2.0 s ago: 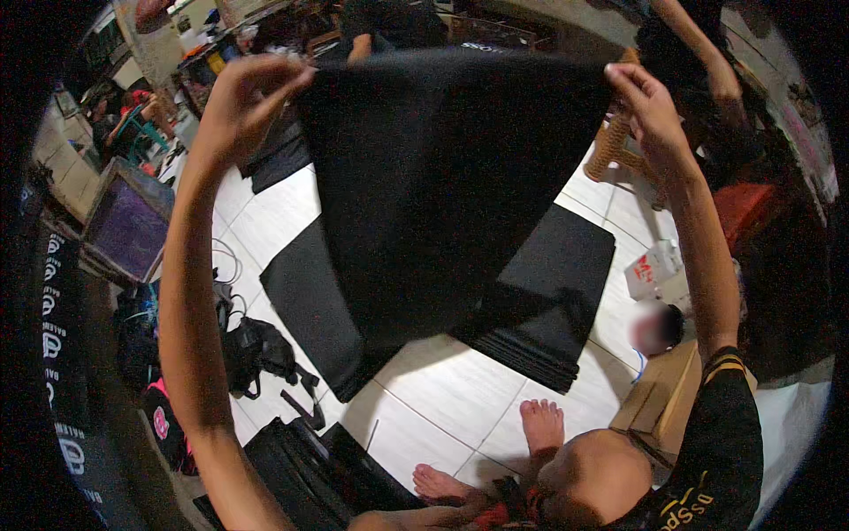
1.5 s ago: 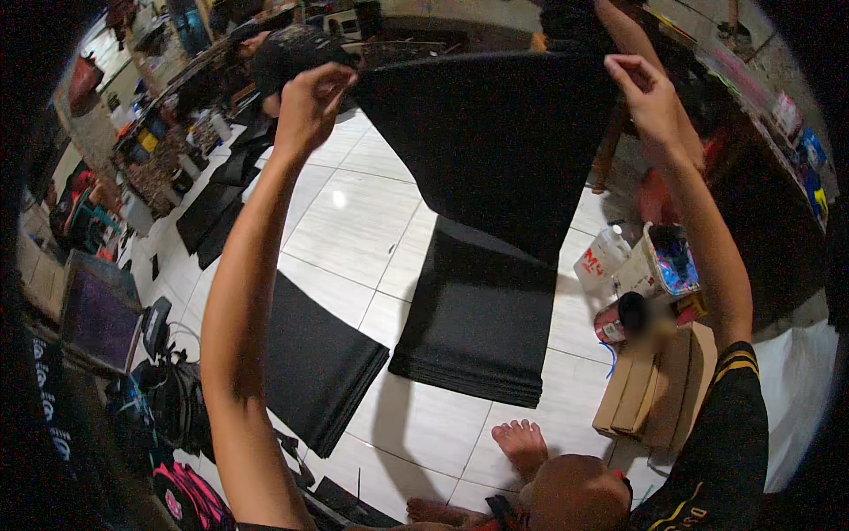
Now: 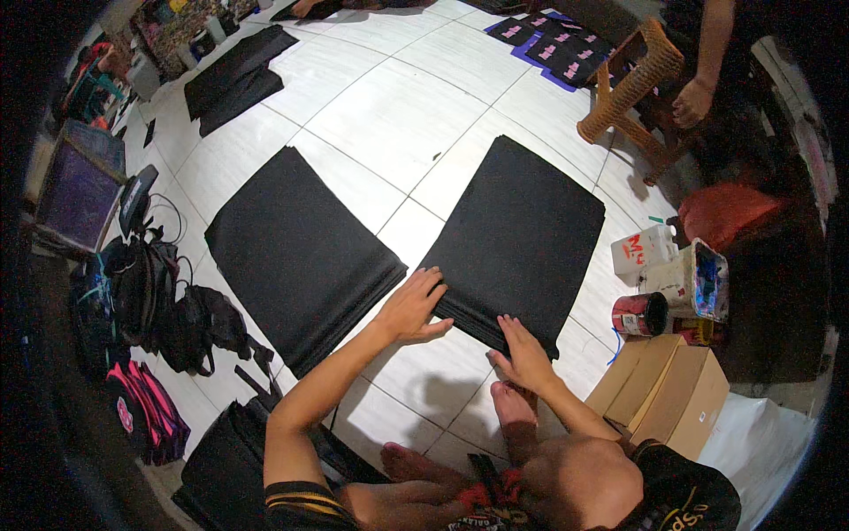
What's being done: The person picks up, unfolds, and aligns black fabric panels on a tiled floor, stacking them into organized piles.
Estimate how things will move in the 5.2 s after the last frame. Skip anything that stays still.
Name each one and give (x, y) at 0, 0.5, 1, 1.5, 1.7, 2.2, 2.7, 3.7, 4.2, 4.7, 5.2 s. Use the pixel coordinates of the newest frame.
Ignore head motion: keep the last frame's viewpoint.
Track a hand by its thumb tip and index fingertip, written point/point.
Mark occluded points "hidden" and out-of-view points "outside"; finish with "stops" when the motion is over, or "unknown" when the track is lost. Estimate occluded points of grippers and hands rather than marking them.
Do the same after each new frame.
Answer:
black fabric panel: (232, 465) (232, 465) (232, 465) (232, 465) (232, 465) (232, 465) (232, 465) (259, 503) (252, 500) outside hidden
left hand: (449, 321)/(445, 286) (439, 330)/(441, 288) (437, 337)/(440, 287) (438, 279)/(416, 262) (455, 276)/(426, 267) (435, 279)/(422, 259) (286, 370)/(266, 357) (227, 461)/(222, 459) (221, 473)/(215, 469) unknown
right hand: (493, 354)/(504, 318) (440, 337)/(457, 288) (473, 362)/(503, 316) (538, 341)/(552, 338) (546, 351)/(562, 353) (532, 343)/(556, 346) (539, 291)/(566, 275) (334, 418)/(321, 396) (341, 424)/(328, 408) (259, 483)/(231, 454) unknown

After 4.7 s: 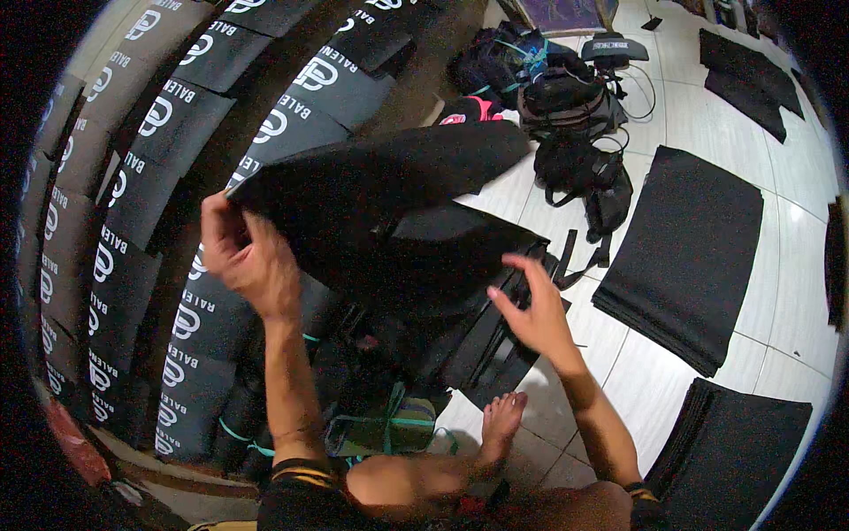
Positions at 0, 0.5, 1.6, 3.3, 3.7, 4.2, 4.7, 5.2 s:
black fabric panel: (378, 199) outside (733, 369) (722, 360) (713, 372) (704, 358) (713, 415) (719, 410)

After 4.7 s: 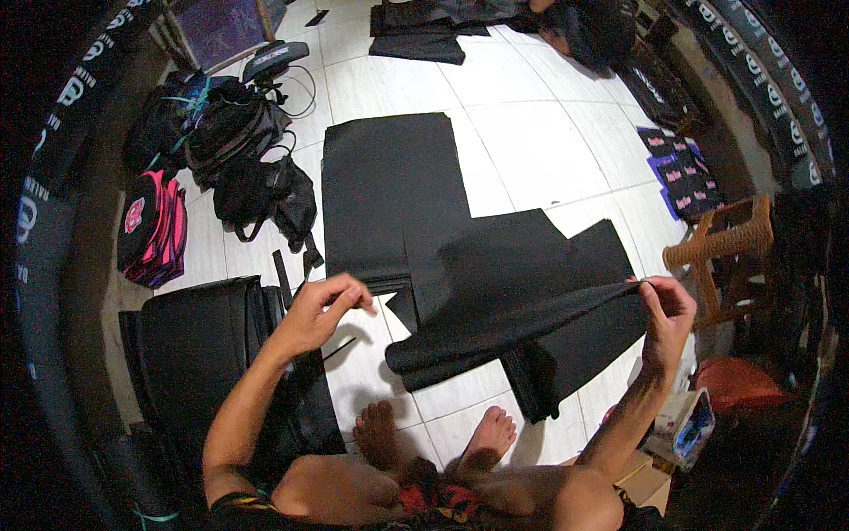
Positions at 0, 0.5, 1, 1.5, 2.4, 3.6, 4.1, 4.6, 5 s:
black fabric panel: (511, 299) (512, 293) (486, 275) (475, 277) (429, 277) (447, 279) (419, 288) (426, 281) (444, 280)
left hand: (371, 292)/(380, 289) (431, 378)/(444, 367) (375, 239)/(407, 241) (340, 237)/(353, 247) (325, 258)/(322, 241) (433, 307)/(437, 291) (356, 307)/(366, 291) (333, 326)/(357, 299) (298, 328)/(325, 302)
right hand: (647, 286)/(649, 281) (637, 250)/(639, 251) (653, 225)/(654, 230) (622, 272)/(627, 254) (532, 301)/(537, 273) (496, 311)/(497, 298) (497, 307)/(506, 273) (515, 317)/(517, 306) (578, 319)/(574, 312)

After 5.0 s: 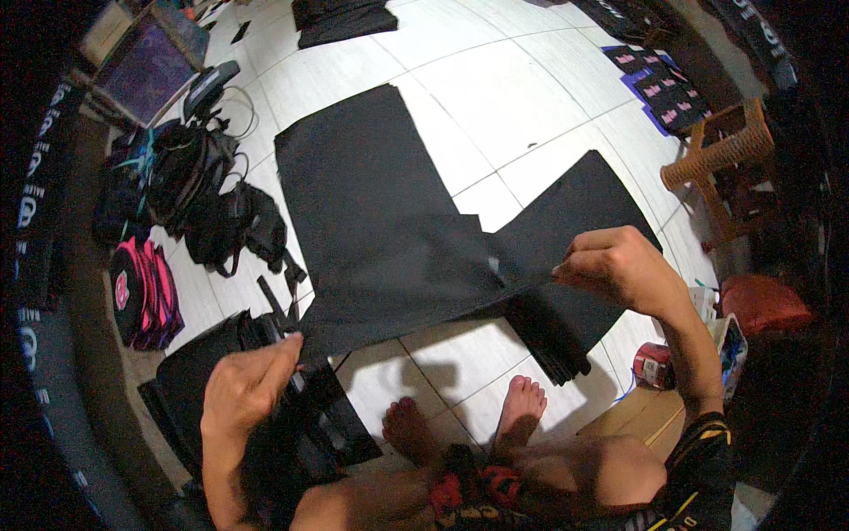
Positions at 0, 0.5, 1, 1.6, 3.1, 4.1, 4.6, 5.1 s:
black fabric panel: (411, 279) (373, 316) (366, 294) (612, 102) (597, 244) (586, 255) (579, 253) (579, 250)
left hand: (282, 367)/(298, 335) (223, 357)/(244, 304) (145, 258)/(139, 246) outside (503, 247)/(508, 246) (473, 267)/(495, 257) (464, 287)/(487, 274) (466, 284)/(486, 268)
right hand: (578, 281)/(572, 273) (527, 353)/(520, 257) (617, 237)/(609, 219) (782, 132)/(783, 133) (600, 357)/(603, 350) (557, 359)/(560, 345) (535, 373)/(546, 349) (504, 333)/(531, 294)

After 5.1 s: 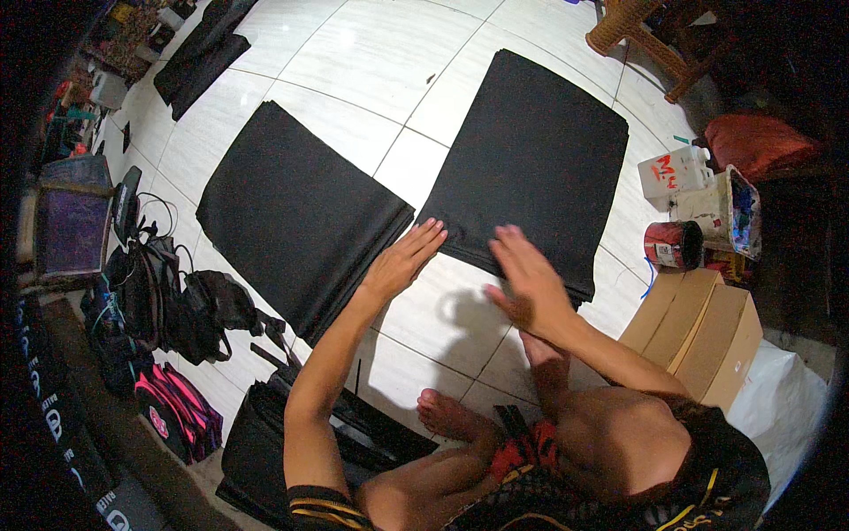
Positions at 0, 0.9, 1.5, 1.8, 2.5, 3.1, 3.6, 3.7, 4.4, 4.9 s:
black fabric panel: (528, 170) (571, 192) (553, 179) (556, 177) (560, 287) stops
black fabric panel: (259, 445) (259, 445) (259, 445) (259, 445) (259, 445) (259, 445) (234, 508) (239, 506) (263, 362) (251, 230)
left hand: (432, 257)/(443, 231) (434, 263)/(444, 233) (444, 221)/(424, 217) (447, 223)/(426, 213) (394, 297)/(370, 279) (320, 459)/(294, 463) (271, 527)/(265, 522) (287, 513)/(269, 508) (356, 399)/(276, 407) (375, 383)/(394, 413)
right hand: (489, 292)/(497, 240) (544, 329)/(561, 290) (564, 281)/(577, 281) (569, 285)/(578, 283) (517, 264)/(530, 216) (457, 250)/(448, 217) (330, 448)/(308, 441) (328, 458)/(317, 451) (204, 487)/(147, 417) unknown

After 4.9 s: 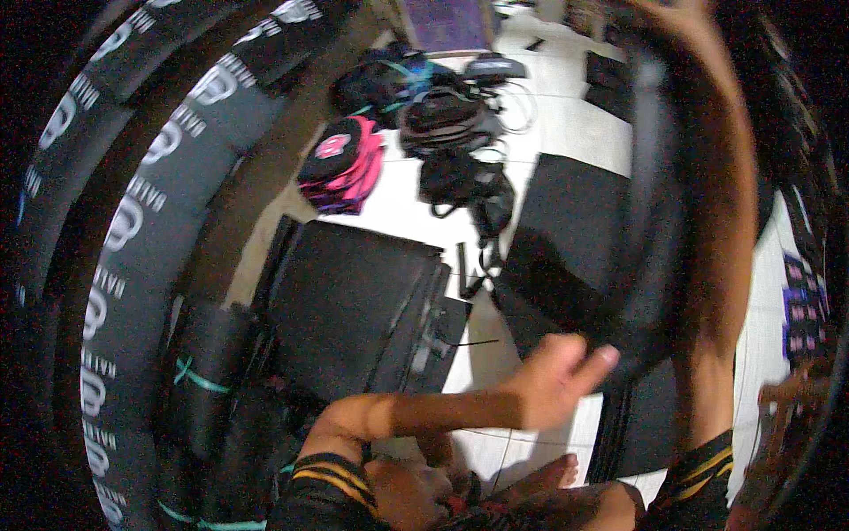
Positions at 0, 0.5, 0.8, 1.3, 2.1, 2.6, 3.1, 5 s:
black fabric panel: (637, 239) (549, 291) (550, 297) (604, 235) (688, 230) (639, 225) (628, 236) (638, 329)
left hand: (613, 360)/(571, 382) (504, 298)/(524, 315) (498, 314)/(499, 317) (486, 156)/(518, 185) (573, 127)/(604, 141) (477, 107)/(443, 81) (405, 154)/(383, 122) (629, 263)/(633, 256)
right hand: (607, 31)/(606, 18) (631, 286)/(649, 294) (611, 291)/(616, 302) (765, 201)/(770, 168) unknown

